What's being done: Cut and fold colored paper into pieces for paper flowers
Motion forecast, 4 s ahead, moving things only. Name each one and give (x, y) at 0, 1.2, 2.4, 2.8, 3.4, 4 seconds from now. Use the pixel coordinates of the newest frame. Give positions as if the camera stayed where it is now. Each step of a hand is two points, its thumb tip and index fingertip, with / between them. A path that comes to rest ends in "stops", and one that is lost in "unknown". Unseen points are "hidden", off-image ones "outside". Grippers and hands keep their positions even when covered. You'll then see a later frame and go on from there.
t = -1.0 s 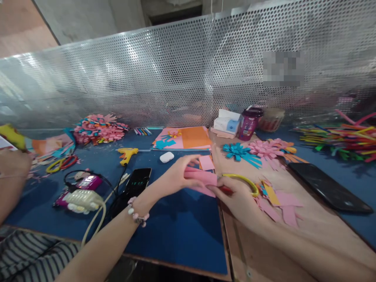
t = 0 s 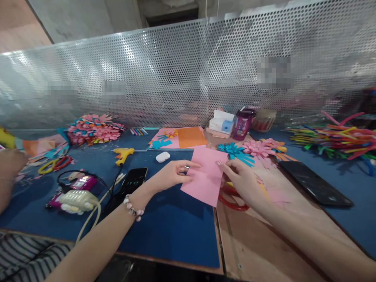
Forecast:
pink paper sheet: (205, 175) (176, 143) (177, 144) (179, 147) (181, 149) (177, 145)
large red and yellow scissors: (230, 194) (224, 169) (232, 163) hidden hidden (235, 174)
left hand: (193, 180)/(200, 164) (170, 148)/(166, 134) (171, 151)/(170, 135) (173, 152)/(171, 133) (175, 154)/(174, 133) (171, 149)/(170, 134)
right hand: (222, 161)/(224, 172) (225, 171)/(221, 170) (233, 161)/(230, 172) unknown

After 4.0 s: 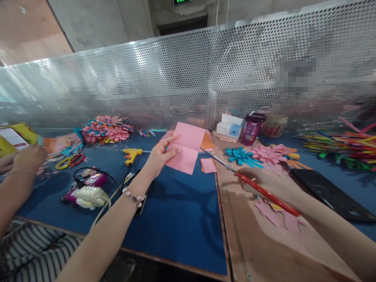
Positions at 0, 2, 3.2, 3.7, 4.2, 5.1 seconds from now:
pink paper sheet: (186, 148) (200, 159) stops
large red and yellow scissors: (246, 179) hidden (244, 184) (242, 185) stops
left hand: (180, 151)/(179, 136) (192, 164)/(194, 145) stops

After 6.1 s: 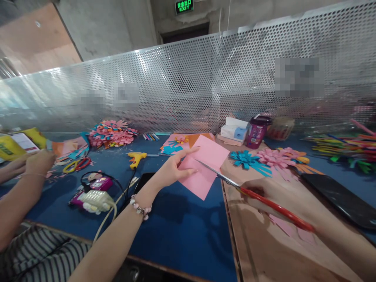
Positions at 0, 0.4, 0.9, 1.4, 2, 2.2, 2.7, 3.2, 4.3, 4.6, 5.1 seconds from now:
pink paper sheet: (203, 166) (203, 166) (203, 166) (202, 167) (201, 167) (201, 167) (201, 167) (200, 166) (206, 173) stops
left hand: (197, 172)/(199, 148) (196, 171)/(199, 148) (196, 172)/(198, 148) (195, 172)/(198, 149) (196, 172)/(197, 149) (196, 172)/(198, 149) (195, 172)/(198, 149) (195, 171)/(197, 148) (199, 180)/(202, 153) stops
right hand: (247, 198)/(251, 205) (246, 199)/(250, 205) (245, 199)/(249, 204) (243, 198)/(251, 204) (240, 199)/(252, 205) stops

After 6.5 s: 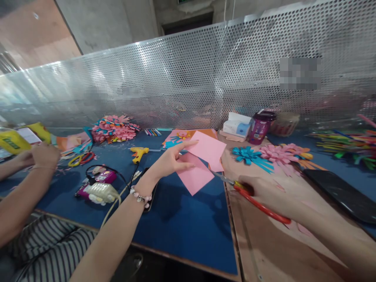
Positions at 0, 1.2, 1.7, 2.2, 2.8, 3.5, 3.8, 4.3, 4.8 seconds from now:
pink paper sheet: (195, 174) (229, 175) (227, 180) (227, 175) (229, 193) (223, 184) (221, 178) (228, 183) (228, 184)
pink paper half piece: (207, 147) (202, 164) (196, 144) stops
large red and yellow scissors: (243, 192) (255, 198) stops
left hand: (196, 167)/(198, 142) (196, 161)/(200, 156) (196, 145)/(198, 141) (225, 178)/(226, 157) (237, 201)/(237, 188) (225, 183)/(222, 180) (221, 177)/(216, 169) (225, 180)/(221, 174) (223, 179)/(219, 182)
right hand: (239, 187)/(247, 194) (239, 174)/(238, 161) (236, 180)/(233, 164) (240, 179)/(234, 169) (240, 186)/(237, 176) (236, 180)/(231, 179) (233, 183)/(229, 181) (235, 180)/(227, 180) (232, 184)/(223, 181)

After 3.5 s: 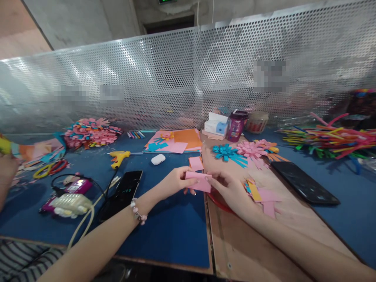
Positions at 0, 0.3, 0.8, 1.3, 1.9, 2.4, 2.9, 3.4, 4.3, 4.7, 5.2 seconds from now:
left hand: (199, 181)/(198, 179) (197, 175)/(193, 168) (199, 178)/(198, 172) (198, 177)/(196, 181) (198, 177)/(196, 181) (198, 177)/(197, 181) (198, 177)/(197, 181) (198, 177)/(197, 181) (194, 176)/(196, 178) stops
right hand: (209, 177)/(206, 177) (207, 180)/(205, 179) (208, 178)/(203, 177) (206, 181)/(200, 179) (203, 183)/(201, 182) (204, 184)/(202, 183) (204, 184)/(204, 184) (204, 183)/(203, 184) (201, 183)/(200, 187) (199, 186)/(203, 194) (198, 189)/(201, 199)

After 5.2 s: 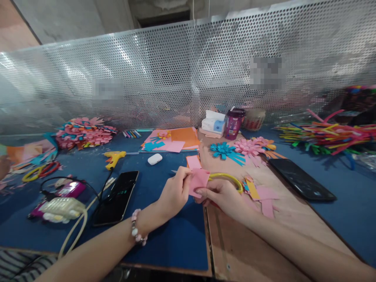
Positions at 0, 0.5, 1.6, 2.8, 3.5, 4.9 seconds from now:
left hand: (190, 177)/(192, 176) (189, 177)/(191, 175) (192, 179)/(193, 179) (198, 181)/(197, 178) (198, 182)/(197, 188) (198, 179)/(202, 172)
right hand: (196, 189)/(199, 200) (197, 192)/(198, 203) (200, 186)/(205, 199) (205, 179)/(208, 189) (207, 176)/(210, 185) (202, 188)/(202, 173)

